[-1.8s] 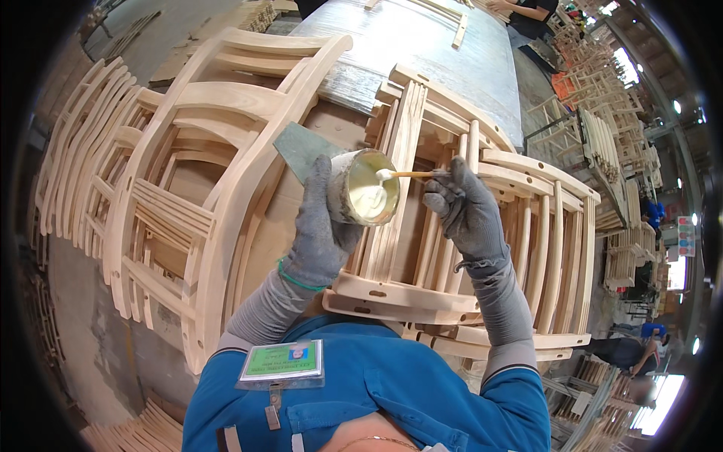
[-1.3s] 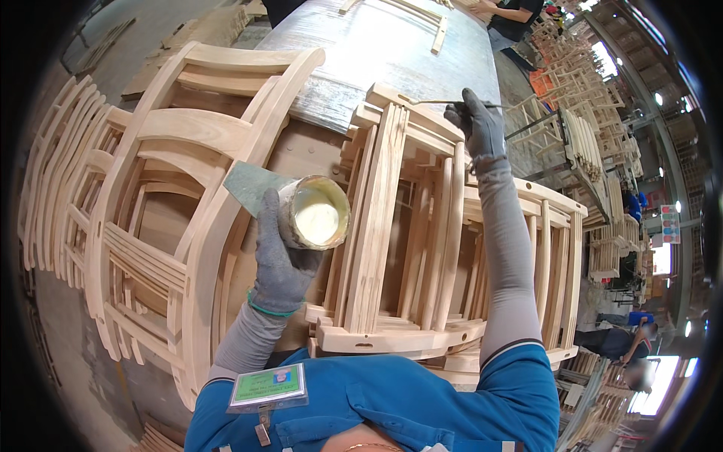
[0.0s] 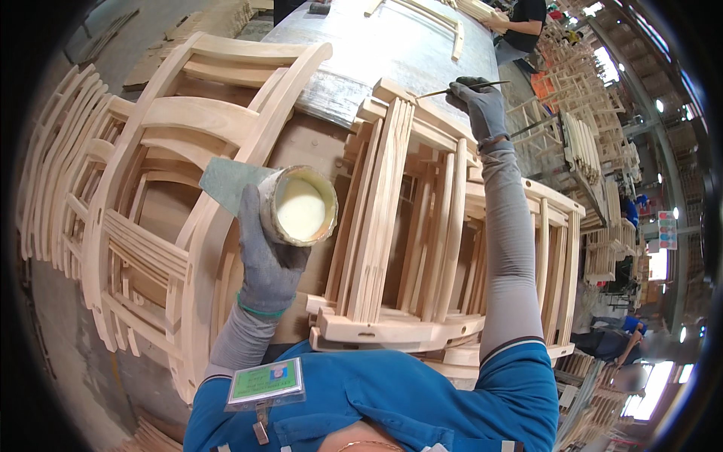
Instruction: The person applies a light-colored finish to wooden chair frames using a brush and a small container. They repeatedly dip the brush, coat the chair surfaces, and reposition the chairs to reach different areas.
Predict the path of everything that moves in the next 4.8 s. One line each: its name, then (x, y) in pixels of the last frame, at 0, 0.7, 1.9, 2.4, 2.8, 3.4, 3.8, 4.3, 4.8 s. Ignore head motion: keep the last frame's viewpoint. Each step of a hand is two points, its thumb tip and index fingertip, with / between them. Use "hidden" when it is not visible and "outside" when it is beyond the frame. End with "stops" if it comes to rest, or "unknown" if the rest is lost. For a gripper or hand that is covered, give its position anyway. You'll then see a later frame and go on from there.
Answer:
white glue cup with flat metal handle: (296, 206) (337, 327) (287, 309) (273, 310) (265, 311) (271, 316) (273, 305) (276, 310) (259, 322)
thin wooden brush stick: (461, 88) (453, 370) (429, 335) (423, 348) (416, 345) (416, 340) (456, 371) (550, 265) (562, 252)
wooden chair front-leg frame: (549, 260) (549, 260) (549, 260) (549, 260) (549, 260) (549, 260) (549, 260) (539, 274) (550, 261)
left hand: (245, 196)/(282, 174) (290, 318)/(326, 283) (236, 306)/(267, 280) (219, 307)/(250, 280) (227, 316)/(242, 280) (226, 316)/(247, 279) (228, 306)/(252, 273) (231, 317)/(253, 280) (219, 337)/(223, 292)
right hand: (456, 80)/(456, 81) (440, 373)/(459, 363) (438, 334)/(435, 329) (405, 346)/(410, 338) (389, 344)/(398, 339) (389, 341)/(397, 335) (449, 373)/(453, 366) (532, 266)/(550, 255) (548, 250)/(555, 246)

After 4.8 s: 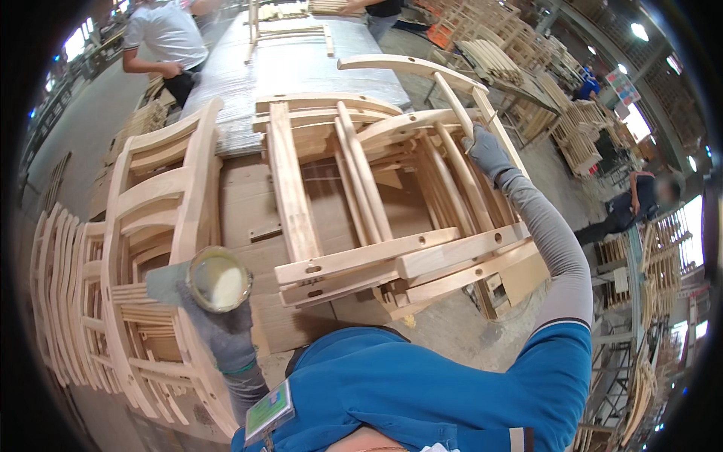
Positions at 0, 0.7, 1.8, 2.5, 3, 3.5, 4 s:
white glue cup with flat metal handle: (217, 280) (160, 317) (348, 403) (409, 448) (462, 369) (468, 294) (475, 278)
thin wooden brush stick: (480, 132) hidden (512, 404) (512, 442) (546, 399) (518, 327) (528, 310)
wooden chair front-leg frame: (480, 149) (369, 156) stops
left hand: (187, 292)/(189, 267) (148, 338)/(141, 305) (315, 405)/(338, 378) (375, 451)/(413, 430) (432, 366)/(459, 339) (446, 296)/(451, 260) (440, 270)/(459, 244)
right hand: (463, 137)/(471, 132) (346, 140)/(355, 136) (509, 403)/(515, 395) (514, 443)/(520, 438) (529, 402)/(543, 395) (514, 341)/(527, 332) (535, 317)/(543, 307)

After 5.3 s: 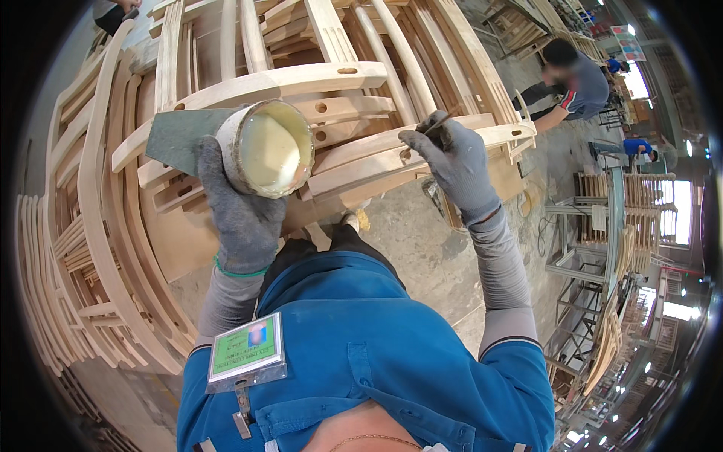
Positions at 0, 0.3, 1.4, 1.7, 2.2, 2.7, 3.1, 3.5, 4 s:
white glue cup with flat metal handle: (264, 149) (264, 150) (291, 103) (268, 81) (207, 139) (203, 128) (205, 97) (328, 48) (362, 45)
thin wooden brush stick: (432, 127) (476, 148) (425, 110) outside outside outside outside (496, 9) (455, 99)
left hand: (202, 148)/(240, 118) (201, 150)/(249, 107) (225, 103)/(274, 68) (224, 90)/(237, 63) (172, 160)/(166, 146) (161, 146)/(170, 120) (186, 91)/(182, 77) (350, 79)/(291, 23) (311, 28)/(331, 16)
right hand: (413, 137)/(423, 138) (452, 157)/(455, 139) (463, 108)/(458, 105) outside outside outside outside (510, 12)/(509, 6) (457, 126)/(469, 97)

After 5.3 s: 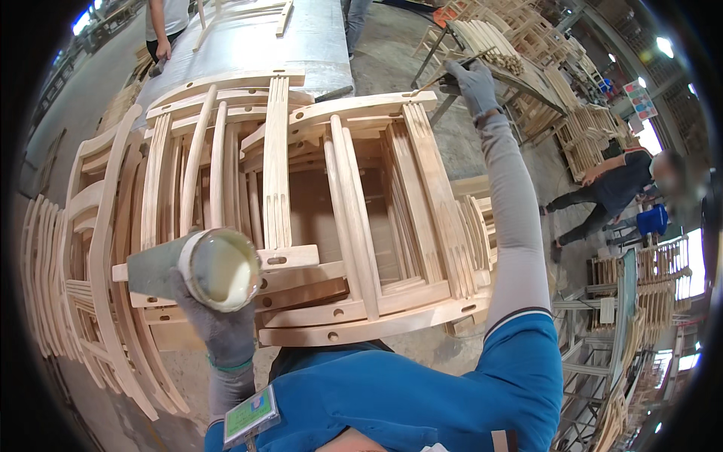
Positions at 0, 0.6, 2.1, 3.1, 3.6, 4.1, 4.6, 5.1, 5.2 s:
white glue cup with flat metal handle: (218, 269) (191, 282) (207, 287) (390, 324) (378, 320) (361, 324) (320, 310) (302, 296) (302, 299)
thin wooden brush stick: (454, 70) (420, 65) (443, 76) (478, 363) (459, 371) (435, 380) (526, 302) (512, 288) (515, 285)
left hand: (181, 280)/(193, 243) (152, 300)/(165, 263) (166, 306)/(180, 263) (343, 302)/(388, 274) (317, 302)/(369, 271) (333, 337)/(339, 283) (330, 326)/(275, 281) (276, 313)/(262, 261) (292, 317)/(253, 270)
right hand: (450, 63)/(452, 70) (415, 57)/(423, 63) (439, 70)/(438, 72) (469, 367)/(487, 353) (470, 374)/(481, 364) (449, 389)/(456, 382) (534, 295)/(530, 292) (505, 284)/(505, 280) (502, 285)/(504, 280)

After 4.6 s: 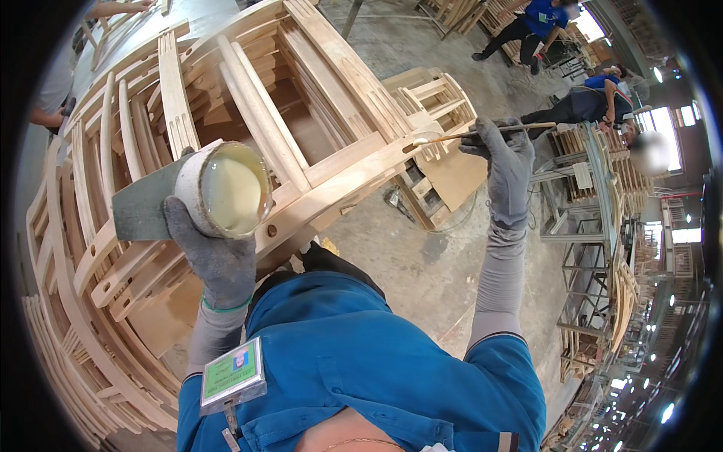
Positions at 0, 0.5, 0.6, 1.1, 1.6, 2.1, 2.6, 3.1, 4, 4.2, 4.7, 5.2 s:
white glue cup with flat metal handle: (221, 190) (213, 194) (211, 194) (201, 199) (193, 224) (181, 276) (216, 312) (251, 395) outside outside outside outside
thin wooden brush stick: (481, 132) (457, 120) (459, 115) (436, 125) (458, 117) (465, 168) (340, 312) (353, 393) (372, 410) (329, 443) outside outside
left hand: (237, 205)/(168, 174) (179, 212)/(171, 179) (197, 212)/(161, 187) (192, 221)/(155, 195) (187, 238)/(150, 214) (202, 292)/(150, 251) (166, 304)/(197, 271) (207, 390)/(233, 365) outside outside outside outside
right hand: (486, 121)/(482, 121) (446, 115)/(446, 115) (441, 116)/(444, 114) (414, 132)/(426, 129) (443, 120)/(444, 116) (472, 179)/(481, 170) (313, 344)/(327, 348) (344, 422)/(356, 431) (389, 435)/(380, 434) outside outside outside

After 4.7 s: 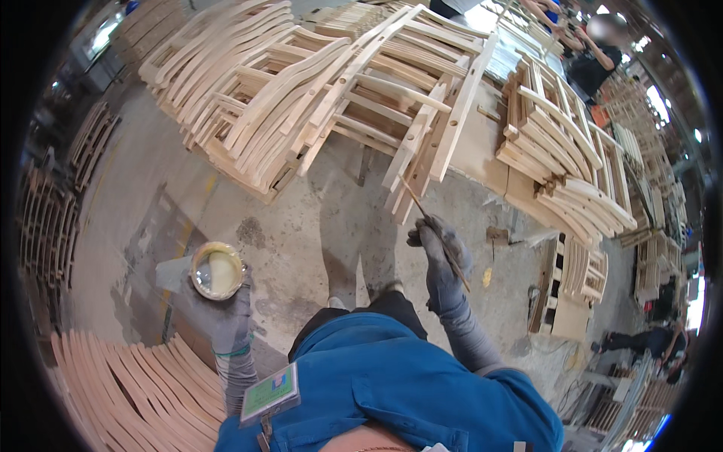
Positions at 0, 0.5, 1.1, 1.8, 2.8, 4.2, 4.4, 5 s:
white glue cup with flat metal handle: (216, 272) (189, 196) (238, 95) (353, 116) (489, 153) (488, 118) stops
thin wooden brush stick: (435, 232) (351, 134) (364, 88) (453, 182) (576, 294) (478, 139) stops
left hand: (247, 276)/(206, 256) (190, 209)/(183, 198) (213, 105)/(234, 101) (334, 97)/(361, 112) (473, 135)/(483, 140) (469, 72)/(487, 80) (474, 81)/(480, 95) (460, 154)/(460, 153)
right hand: (424, 234)/(424, 219) (340, 138)/(339, 126) (352, 91)/(357, 77) (444, 169)/(453, 163) (577, 278)/(580, 274) (480, 146)/(477, 131) (486, 151)/(487, 142) (496, 273)/(502, 267)

